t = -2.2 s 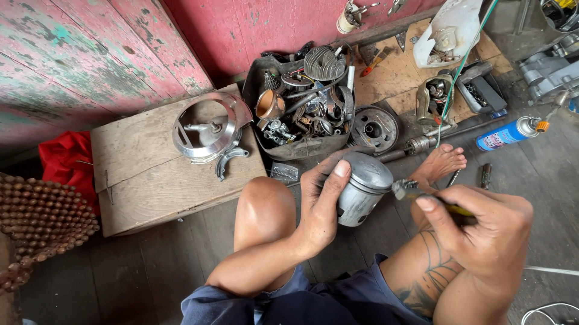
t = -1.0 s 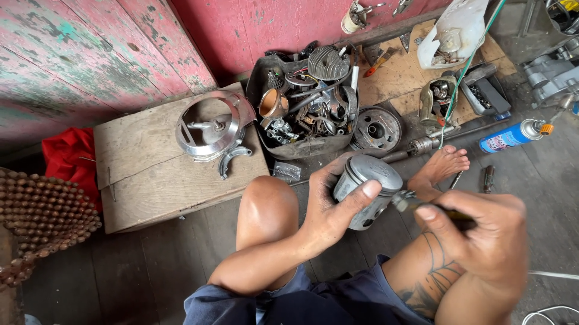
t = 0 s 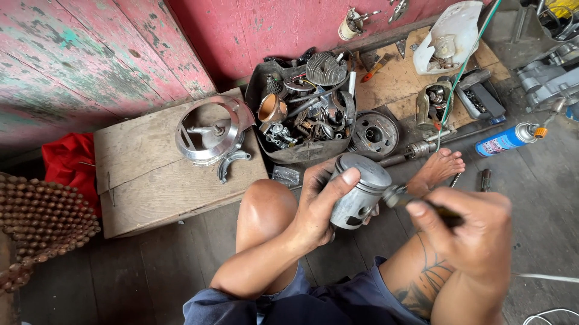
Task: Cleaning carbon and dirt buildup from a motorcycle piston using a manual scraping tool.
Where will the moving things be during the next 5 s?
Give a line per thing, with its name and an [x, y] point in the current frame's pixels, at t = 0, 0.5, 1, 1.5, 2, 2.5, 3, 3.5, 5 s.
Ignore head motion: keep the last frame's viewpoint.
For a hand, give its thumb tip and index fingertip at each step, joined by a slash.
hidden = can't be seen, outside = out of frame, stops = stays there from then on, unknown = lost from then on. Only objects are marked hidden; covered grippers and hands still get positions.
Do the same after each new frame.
small yellow-handled wire brush: [423, 206] [419, 210] [413, 217] [422, 212] [423, 209] [427, 212] [428, 201] [428, 209] [414, 220]
left hand: [358, 172]/[378, 176] [360, 170]/[378, 179] [362, 171]/[380, 181] [363, 173]/[380, 181] [359, 167]/[383, 173] [360, 186]/[362, 151] [355, 188]/[356, 152] [345, 190]/[354, 154] [337, 168]/[367, 152]
right hand: [411, 205]/[425, 219] [403, 209]/[418, 222] [397, 214]/[411, 226] [409, 209]/[422, 221] [410, 206]/[425, 219] [414, 212]/[428, 226] [416, 196]/[435, 214] [415, 206]/[431, 223] [400, 216]/[420, 230]

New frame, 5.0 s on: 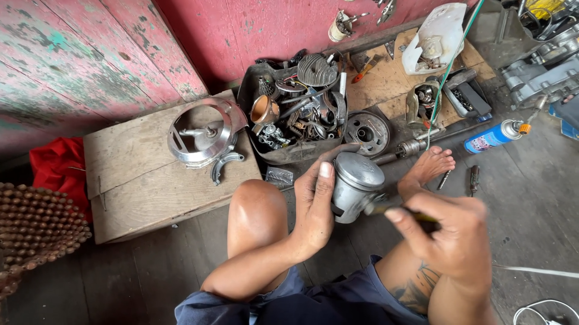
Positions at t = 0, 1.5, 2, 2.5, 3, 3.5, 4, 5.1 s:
silver motorcycle piston: [355, 186] [356, 191] [356, 193] [353, 192] [353, 201] [352, 203] [353, 207] [360, 207]
small yellow-handled wire brush: [404, 213] [414, 217] [423, 221] [425, 218] [426, 221] [422, 226] [428, 224] [429, 230]
left hand: [327, 164]/[356, 148] [354, 195]/[350, 150] [363, 203]/[362, 156] [370, 208]/[364, 156] [370, 226]/[354, 158] [372, 224]/[356, 158] [372, 233]/[357, 166] [380, 231]/[367, 169]
right hand: [390, 210]/[409, 223] [404, 214]/[411, 220] [412, 220]/[424, 230] [415, 216]/[421, 222] [415, 220]/[426, 228] [412, 225]/[421, 233] [418, 223]/[426, 228] [419, 231]/[426, 235]

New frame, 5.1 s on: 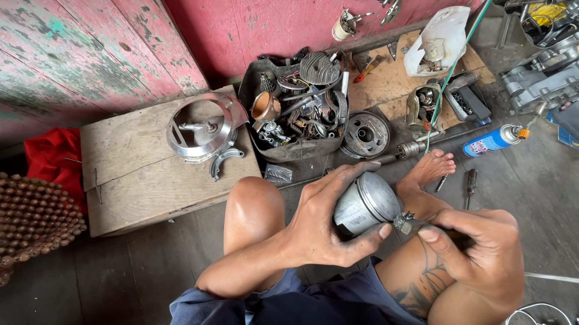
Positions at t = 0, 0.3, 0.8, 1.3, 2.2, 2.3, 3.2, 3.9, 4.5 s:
silver motorcycle piston: [366, 205] [366, 206] [364, 201] [364, 200] [365, 200] [367, 201] [364, 184] [364, 180] [362, 179]
small yellow-handled wire brush: [432, 230] [433, 229] [432, 226] [431, 226] [429, 228] [429, 228] [417, 215] [404, 199] [415, 204]
left hand: [386, 229]/[374, 166] [385, 230]/[376, 167] [385, 221]/[370, 160] [384, 221]/[369, 160] [384, 223]/[368, 160] [384, 221]/[373, 161] [378, 198]/[349, 154] [376, 193]/[356, 150] [374, 193]/[350, 148]
right hand: [422, 231]/[429, 236] [424, 229]/[430, 235] [424, 227]/[432, 233] [422, 227]/[432, 235] [419, 229]/[431, 240] [419, 229]/[430, 241] [406, 212]/[424, 229] [395, 194]/[421, 224] [408, 202]/[405, 192]

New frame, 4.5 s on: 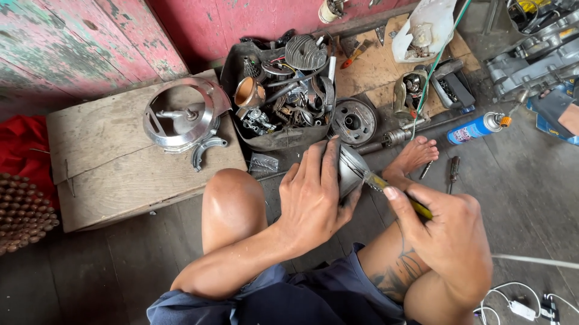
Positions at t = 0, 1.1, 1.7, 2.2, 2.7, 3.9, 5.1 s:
silver motorcycle piston: [346, 171] [358, 191] [336, 207] [330, 210] [337, 211] [334, 165] [339, 161]
small yellow-handled wire brush: [399, 196] [403, 210] [382, 221] [381, 212] [374, 206] [373, 175] [379, 173]
left hand: [358, 184]/[334, 139] [363, 205]/[370, 164] [346, 218]/[347, 181] [339, 229]/[339, 181] [342, 232]/[344, 181] [331, 191]/[348, 136] [336, 189]/[352, 134]
right hand: [392, 193]/[389, 184] [390, 208]/[422, 230] [365, 223]/[397, 245] [367, 213]/[396, 226] [364, 207]/[405, 222] [361, 180]/[379, 190] [368, 177]/[392, 187]

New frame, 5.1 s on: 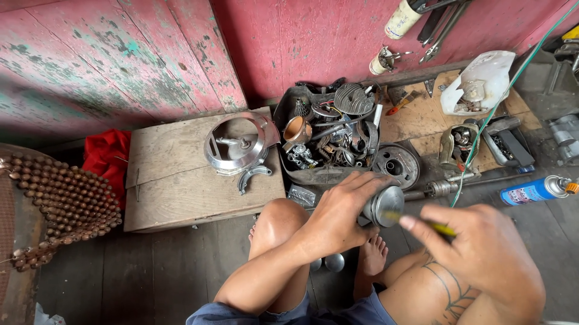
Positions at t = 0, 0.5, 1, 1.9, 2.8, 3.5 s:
silver motorcycle piston: [379, 206] [382, 209] [387, 216] [385, 214] [383, 207] [384, 203]
left hand: [373, 232]/[394, 182] [373, 235]/[396, 182] [378, 245]/[401, 192] [372, 241]/[399, 187] [387, 228]/[400, 184] [380, 229]/[399, 177]
right hand: [407, 226]/[432, 239] [416, 216]/[437, 227] [414, 232]/[436, 242] [412, 234]/[436, 249] [409, 237]/[438, 251] [418, 224]/[443, 240]

